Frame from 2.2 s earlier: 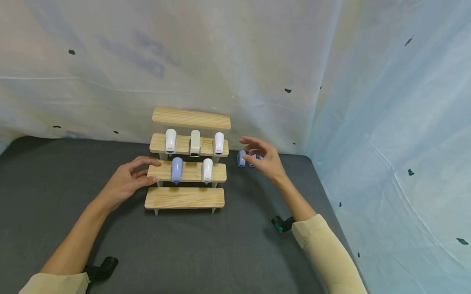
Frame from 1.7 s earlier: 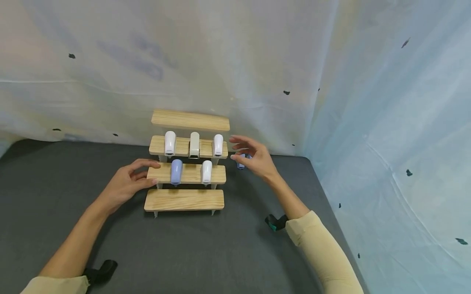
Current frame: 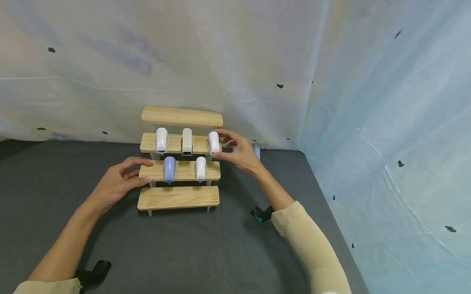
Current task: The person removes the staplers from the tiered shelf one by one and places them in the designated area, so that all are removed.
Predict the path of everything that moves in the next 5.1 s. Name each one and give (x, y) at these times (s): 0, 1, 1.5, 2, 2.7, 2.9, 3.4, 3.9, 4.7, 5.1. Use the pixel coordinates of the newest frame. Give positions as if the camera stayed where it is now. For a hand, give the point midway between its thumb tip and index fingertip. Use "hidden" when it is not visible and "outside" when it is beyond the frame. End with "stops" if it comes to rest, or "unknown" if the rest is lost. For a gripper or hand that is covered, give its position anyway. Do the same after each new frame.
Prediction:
white mini stapler: (213, 143) (234, 151) (243, 157) (243, 164) (240, 170) stops
right hand: (210, 142) (232, 150) (240, 156) (240, 163) (237, 170) (236, 171) (235, 171) (237, 169) (238, 152) (233, 142)

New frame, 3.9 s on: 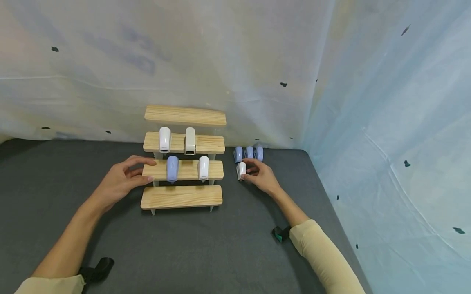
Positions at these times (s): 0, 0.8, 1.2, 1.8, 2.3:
right hand: (239, 168) (241, 151) (236, 141) (219, 136) (206, 136)

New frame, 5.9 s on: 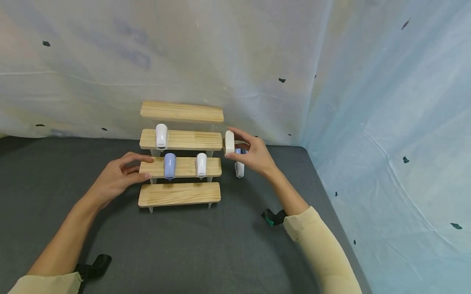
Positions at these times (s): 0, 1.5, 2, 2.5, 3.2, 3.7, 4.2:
cream mini stapler: (230, 143) (254, 163) (252, 166) stops
right hand: (224, 142) (249, 162) (248, 166) (248, 167) (247, 168) (250, 162) (247, 154)

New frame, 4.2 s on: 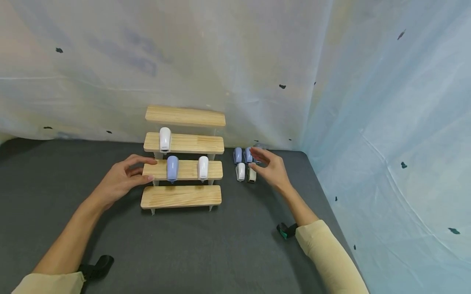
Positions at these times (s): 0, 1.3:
right hand: (248, 157) (208, 145)

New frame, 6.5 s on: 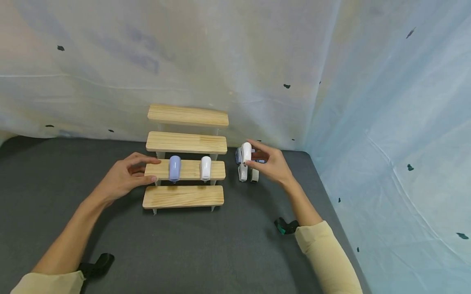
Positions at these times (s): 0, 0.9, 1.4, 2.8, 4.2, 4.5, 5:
white mini stapler: (247, 154) (262, 160) (266, 166) (264, 172) stops
right hand: (243, 152) (260, 160) (263, 165) (263, 170) (247, 164) (240, 166) (226, 167)

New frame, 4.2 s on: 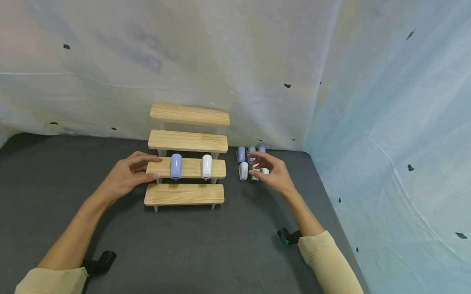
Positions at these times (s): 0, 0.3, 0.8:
right hand: (247, 163) (240, 165) (226, 166)

